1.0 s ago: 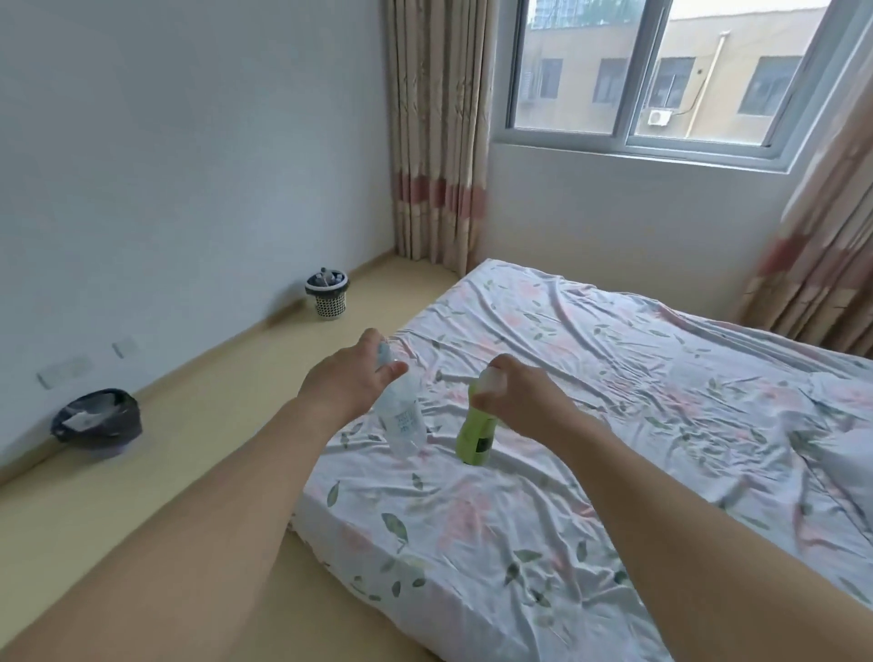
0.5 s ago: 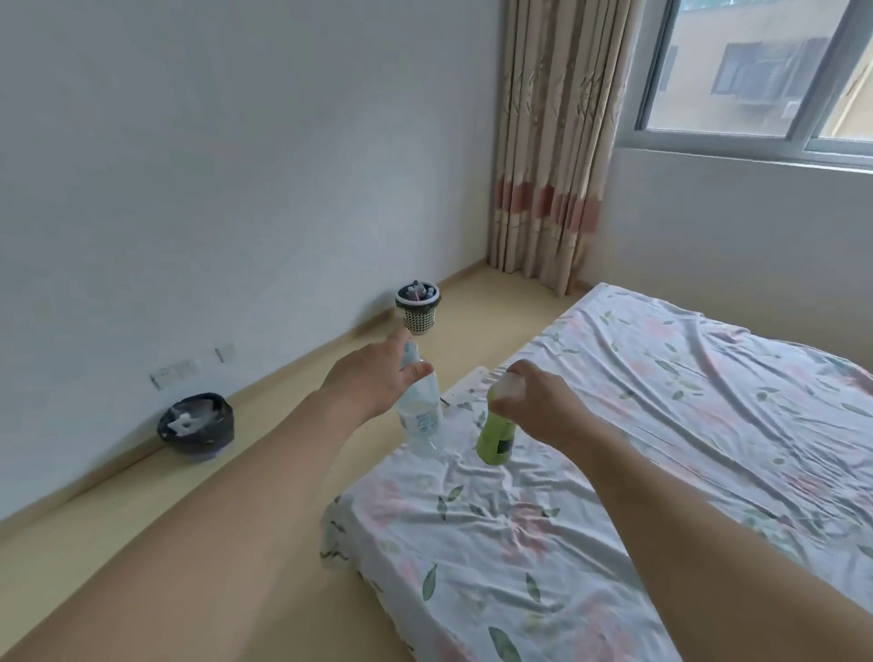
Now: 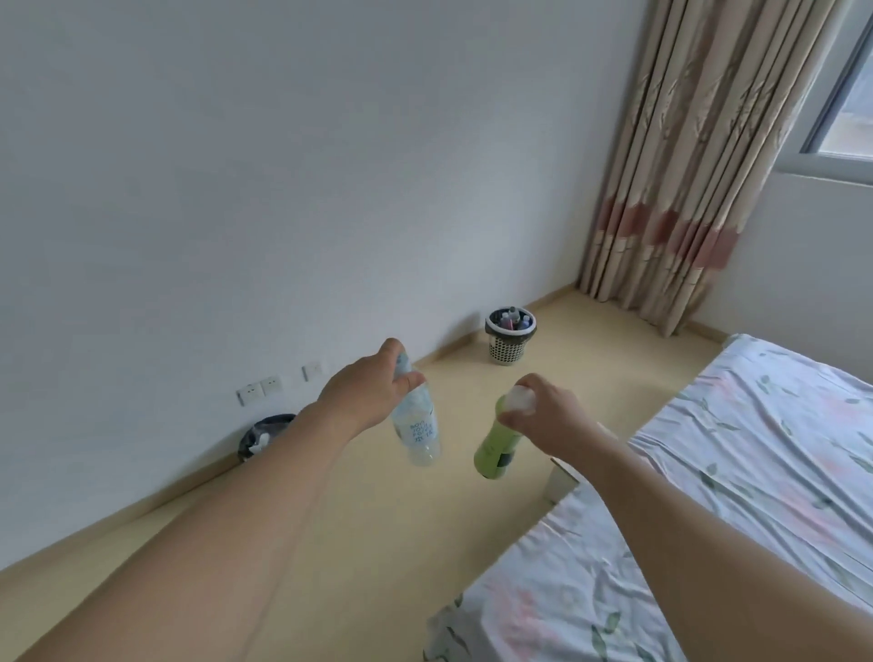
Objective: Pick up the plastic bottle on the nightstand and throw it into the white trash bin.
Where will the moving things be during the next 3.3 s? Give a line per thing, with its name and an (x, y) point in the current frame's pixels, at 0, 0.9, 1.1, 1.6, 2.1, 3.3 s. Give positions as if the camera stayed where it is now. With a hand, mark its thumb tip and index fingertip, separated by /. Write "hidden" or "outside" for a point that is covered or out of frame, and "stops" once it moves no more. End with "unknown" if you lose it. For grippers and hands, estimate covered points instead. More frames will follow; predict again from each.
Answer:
clear plastic bottle with pale blue label: (415, 414) (417, 248) (429, 242) (464, 226) (494, 244) (499, 306)
green plastic bottle with white cap: (501, 438) (463, 263) (467, 253) (497, 228) (527, 250) (516, 308)
left hand: (421, 370)/(397, 365) (414, 228)/(407, 229) (430, 226)/(422, 227) (465, 215)/(455, 217) (493, 238)/(483, 241) (499, 303)/(491, 305)
right hand: (503, 412)/(513, 391) (466, 253)/(476, 250) (471, 246)/(480, 242) (500, 226)/(509, 226) (529, 250)/(533, 252) (511, 308)/(519, 307)

